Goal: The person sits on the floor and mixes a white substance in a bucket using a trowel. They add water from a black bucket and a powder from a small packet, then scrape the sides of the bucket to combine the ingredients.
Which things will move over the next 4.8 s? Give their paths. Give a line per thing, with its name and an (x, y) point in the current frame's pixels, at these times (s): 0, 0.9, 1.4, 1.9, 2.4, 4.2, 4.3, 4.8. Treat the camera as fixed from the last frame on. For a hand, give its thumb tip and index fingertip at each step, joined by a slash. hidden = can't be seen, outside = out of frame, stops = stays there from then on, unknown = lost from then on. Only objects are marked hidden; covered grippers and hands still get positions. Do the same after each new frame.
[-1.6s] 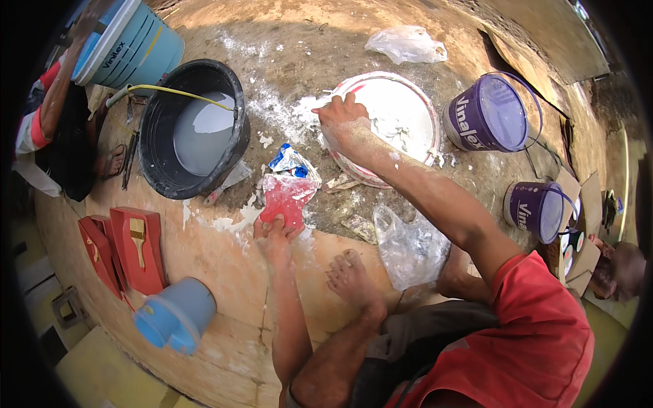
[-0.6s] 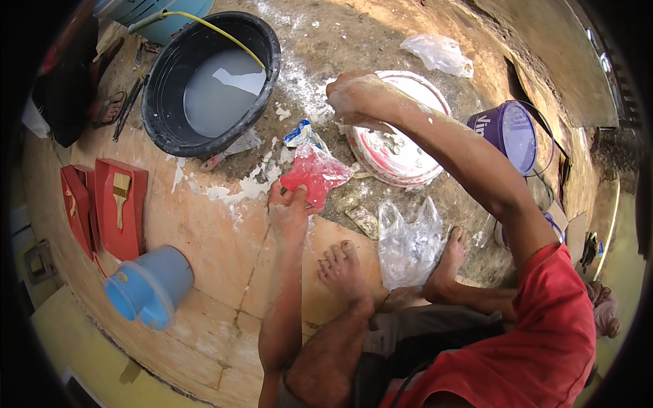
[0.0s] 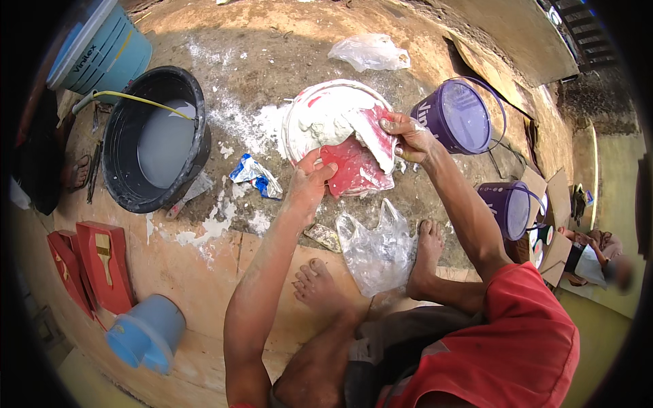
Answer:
red plastic putty scraper: (352, 167) (313, 148) (325, 172) (303, 184) (287, 190) (287, 181) (288, 181) (306, 194)
red plastic putty scraper: (375, 136) (383, 150) (364, 130) (363, 100) (331, 69) (316, 119) (325, 108) (318, 96)
left hand: (334, 164)/(333, 151) (301, 151)/(295, 140) (312, 177)/(302, 167) (283, 191)/(273, 186) (267, 196)/(262, 192) (271, 186)/(267, 181) (272, 186)/(269, 181) (287, 200)/(279, 194)
right hand: (382, 125)/(369, 117) (402, 167)/(392, 151) (376, 139)/(371, 126) (365, 91)/(366, 88) (322, 61)/(326, 61) (313, 117)/(304, 114) (322, 109)/(315, 105) (314, 93)/(309, 88)

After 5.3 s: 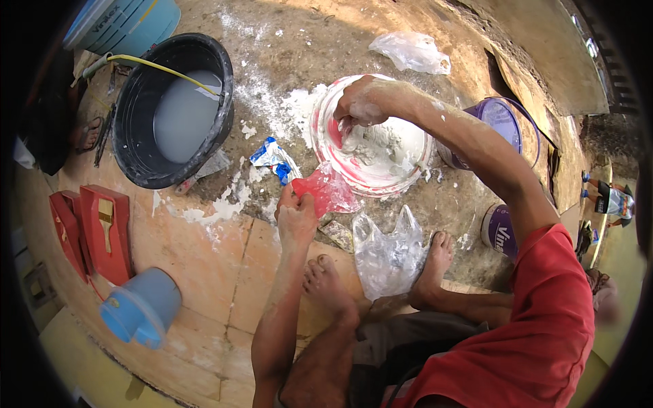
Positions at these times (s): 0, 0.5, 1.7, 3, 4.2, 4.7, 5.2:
red plastic putty scraper: (324, 191) (330, 190) (312, 192) (329, 181) (332, 173) (312, 174) (322, 171)
red plastic putty scraper: (345, 126) (377, 153) (418, 172) (376, 120) (385, 191) (362, 122) (367, 145)
left hand: (304, 196)/(298, 187) (310, 191)/(303, 183) (295, 192)/(287, 179) (310, 180)/(302, 166) (313, 173)/(302, 160) (297, 172)/(290, 160) (301, 171)/(297, 161)
right hand: (356, 125)/(347, 122) (398, 162)/(385, 149) (432, 172)/(421, 165) (386, 134)/(381, 126) (404, 194)/(399, 186) (380, 134)/(376, 126) (376, 150)/(374, 143)

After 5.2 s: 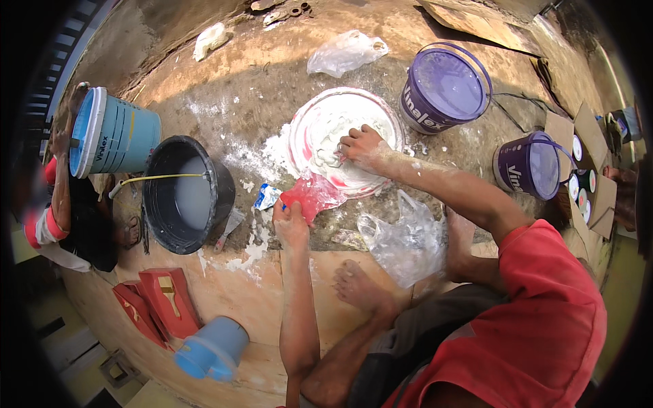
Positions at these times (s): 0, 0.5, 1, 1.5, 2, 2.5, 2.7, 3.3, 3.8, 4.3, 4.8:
red plastic putty scraper: (311, 196) (308, 205) (310, 207) (315, 202) (319, 201) (315, 203) (314, 202) (315, 203) (326, 211) (325, 221) (324, 217)
red plastic putty scraper: (341, 156) (353, 162) (341, 166) (390, 131) (393, 149) (361, 93) (341, 89) (298, 116) (290, 165) (321, 156) (386, 151)
left hand: (293, 203)/(289, 196) (294, 210)/(287, 203) (296, 212)/(290, 206) (297, 210)/(292, 204) (300, 208)/(294, 201) (296, 210)/(293, 204) (298, 209)/(295, 202) (298, 211)/(294, 205) (311, 219)/(306, 211) (312, 230)/(307, 221) (310, 225)/(303, 218)
right hand: (350, 157)/(346, 151) (357, 161)/(354, 158) (352, 162)/(352, 158) (386, 136)/(389, 135) (393, 132)/(397, 143) (354, 92)/(367, 92) (337, 93)/(346, 86) (300, 121)/(301, 111) (294, 161)/(288, 160) (347, 163)/(343, 164) (395, 150)/(389, 148)

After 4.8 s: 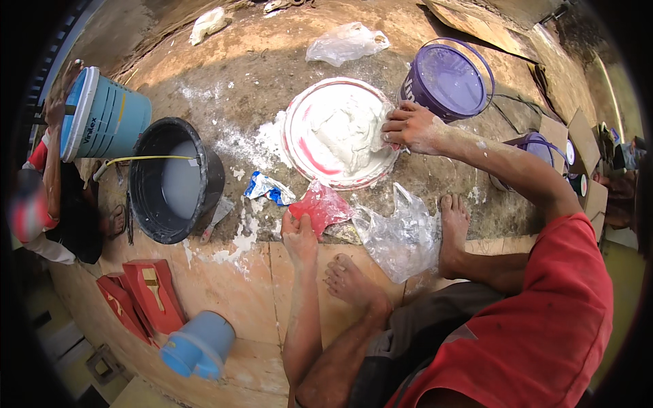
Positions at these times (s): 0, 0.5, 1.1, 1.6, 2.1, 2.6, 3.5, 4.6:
red plastic putty scraper: (388, 141) (360, 173) (351, 155) (349, 110) (350, 119) (396, 122) (344, 123) (334, 129)
right hand: (397, 141)/(391, 138) (374, 170)/(366, 163) (367, 151)/(357, 145) (366, 117)/(358, 114) (365, 122)/(365, 120) (392, 115)/(395, 116) (363, 124)/(353, 120) (346, 128)/(336, 122)

